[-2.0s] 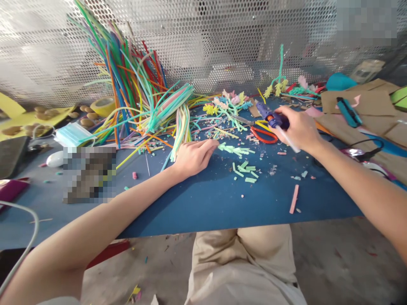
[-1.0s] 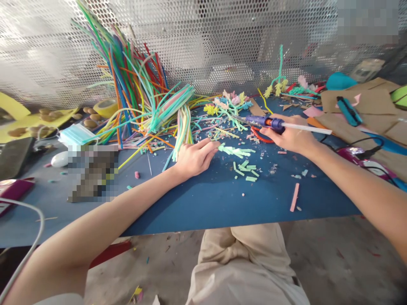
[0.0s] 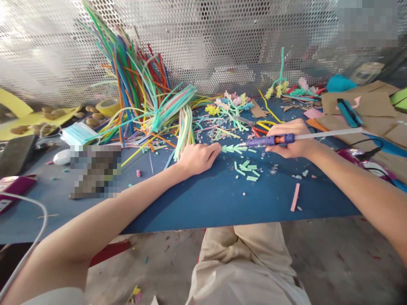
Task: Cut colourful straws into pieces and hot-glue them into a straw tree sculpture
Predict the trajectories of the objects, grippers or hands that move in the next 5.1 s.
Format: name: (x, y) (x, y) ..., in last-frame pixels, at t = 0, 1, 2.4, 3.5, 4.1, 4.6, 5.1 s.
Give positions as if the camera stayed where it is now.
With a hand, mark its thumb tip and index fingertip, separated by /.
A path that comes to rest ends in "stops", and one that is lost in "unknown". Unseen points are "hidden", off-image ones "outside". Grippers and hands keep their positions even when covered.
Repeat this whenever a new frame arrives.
dark blue hot glue gun: (273, 141) (267, 145) (268, 145) (269, 129) stops
right hand: (264, 151)/(266, 145) (259, 155)/(264, 147) (258, 154)/(267, 147) (266, 137)/(262, 135) (246, 162)/(247, 164) (253, 145)/(247, 146) (253, 141)/(247, 142)

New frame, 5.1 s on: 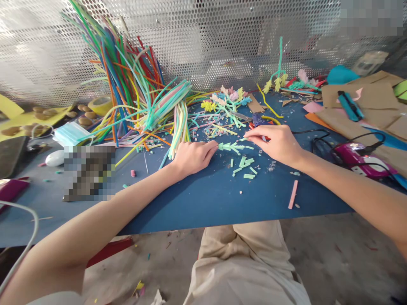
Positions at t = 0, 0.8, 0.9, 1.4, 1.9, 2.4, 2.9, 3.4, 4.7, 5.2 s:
dark blue hot glue gun: (265, 123) (265, 123) (265, 123) (265, 123) (265, 123) (265, 123) (264, 126) (267, 128) (317, 119) (317, 119)
red and yellow scissors: (251, 125) (251, 125) (251, 125) (251, 125) (251, 125) (251, 125) (251, 125) (251, 125) (270, 108) (268, 120)
mint green straw branch with leaves: (231, 147) (232, 148) (232, 148) (232, 149) (233, 147) (234, 146) (233, 143) (230, 137) (223, 127) (212, 116)
left hand: (215, 148)/(212, 150) (216, 150)/(213, 151) (216, 150)/(214, 151) (215, 149)/(213, 150) (214, 149)/(213, 149) (219, 152)/(218, 148) (217, 149)/(214, 151) (215, 145)/(212, 146) (210, 139)/(206, 138) (201, 133)/(200, 135)
right hand: (249, 138)/(243, 139) (244, 145)/(246, 146) (244, 144)/(247, 147) (244, 147)/(241, 145) (246, 145)/(246, 147) (246, 143)/(245, 145) (262, 125)/(258, 123) (268, 131)/(266, 125) (266, 128)/(269, 129) (251, 136)/(263, 124)

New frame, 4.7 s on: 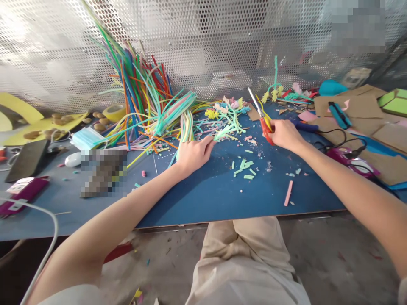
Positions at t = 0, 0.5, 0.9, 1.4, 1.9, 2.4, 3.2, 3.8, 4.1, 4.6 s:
red and yellow scissors: (263, 117) (258, 127) (257, 133) (253, 137) (256, 136) (266, 123) (263, 152) (260, 153) (260, 152) (263, 133)
mint green straw branch with leaves: (225, 132) (216, 123) (226, 129) (226, 132) (226, 134) (229, 134) (238, 164) (235, 165) (236, 165) (226, 135)
left hand: (213, 143)/(209, 143) (206, 137)/(204, 139) (211, 142)/(209, 142) (213, 143)/(212, 143) (214, 145)/(212, 145) (214, 145)/(214, 143) (217, 156)/(225, 153) (217, 159)/(225, 157) (216, 159)/(223, 156) (211, 144)/(213, 143)
right hand: (264, 133)/(267, 134) (250, 140)/(260, 130) (249, 143)/(264, 130) (249, 142)/(262, 134) (255, 139)/(264, 138) (262, 130)/(274, 131) (262, 154)/(262, 144) (260, 151)/(264, 146) (257, 154)/(266, 147) (255, 146)/(270, 135)

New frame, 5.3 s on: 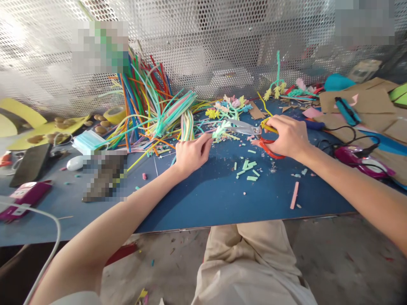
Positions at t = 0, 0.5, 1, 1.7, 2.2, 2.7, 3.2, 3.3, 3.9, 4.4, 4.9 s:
red and yellow scissors: (259, 131) (256, 131) (262, 131) (268, 128) (269, 142) stops
mint green straw branch with leaves: (221, 130) (222, 133) (224, 131) (231, 140) (234, 142) (236, 144) (236, 135) (235, 130) (235, 132) (232, 137) (233, 142)
left hand: (210, 141)/(209, 139) (211, 141)/(210, 141) (214, 141)/(212, 141) (215, 144)/(217, 140) (216, 145)/(217, 143) (221, 148)/(221, 144) (225, 141)/(222, 141) (226, 135)/(223, 132) (218, 139)/(220, 135) (219, 144)/(219, 141) (221, 145)/(222, 142)
right hand: (252, 141)/(266, 132) (251, 143)/(267, 137) (256, 139)/(271, 141) (264, 131)/(275, 131) (253, 145)/(251, 141) (251, 143)/(249, 147) (253, 133)/(256, 139) (251, 131)/(256, 138) (306, 159)/(300, 161) (249, 143)/(246, 138) (247, 148)/(245, 151)

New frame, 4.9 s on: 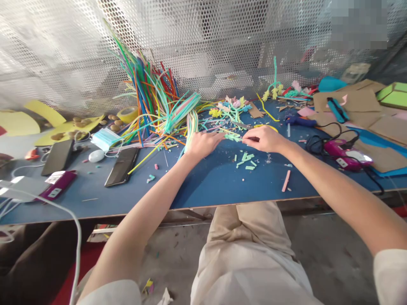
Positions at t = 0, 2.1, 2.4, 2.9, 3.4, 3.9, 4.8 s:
dark blue hot glue gun: (298, 121) (280, 114) (274, 122) (267, 126) (265, 127) (265, 128) (284, 116)
right hand: (245, 141)/(243, 144) (270, 124)/(280, 129) (266, 131)/(272, 138) (260, 134)/(269, 142) (259, 135)/(271, 141) (258, 135)/(272, 141) (280, 120)/(292, 108)

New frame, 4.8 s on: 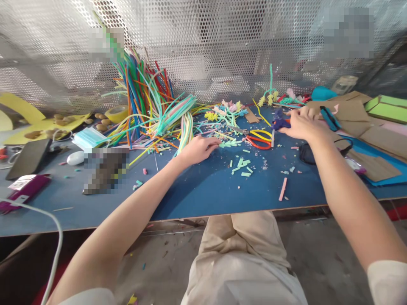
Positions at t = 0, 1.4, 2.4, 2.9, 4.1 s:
red and yellow scissors: (256, 137) (256, 137) (256, 137) (256, 137) (264, 105)
mint green straw branch with leaves: (230, 144) (231, 146) (231, 145) (231, 144) (225, 132)
left hand: (216, 146)/(221, 146) (216, 147)/(222, 148) (216, 147)/(221, 147) (216, 146)/(221, 146) (212, 137)/(215, 133)
right hand: (275, 126)/(287, 116) (242, 145)/(241, 139) (241, 147)/(239, 130) (246, 139)/(244, 135) (256, 123)/(258, 126)

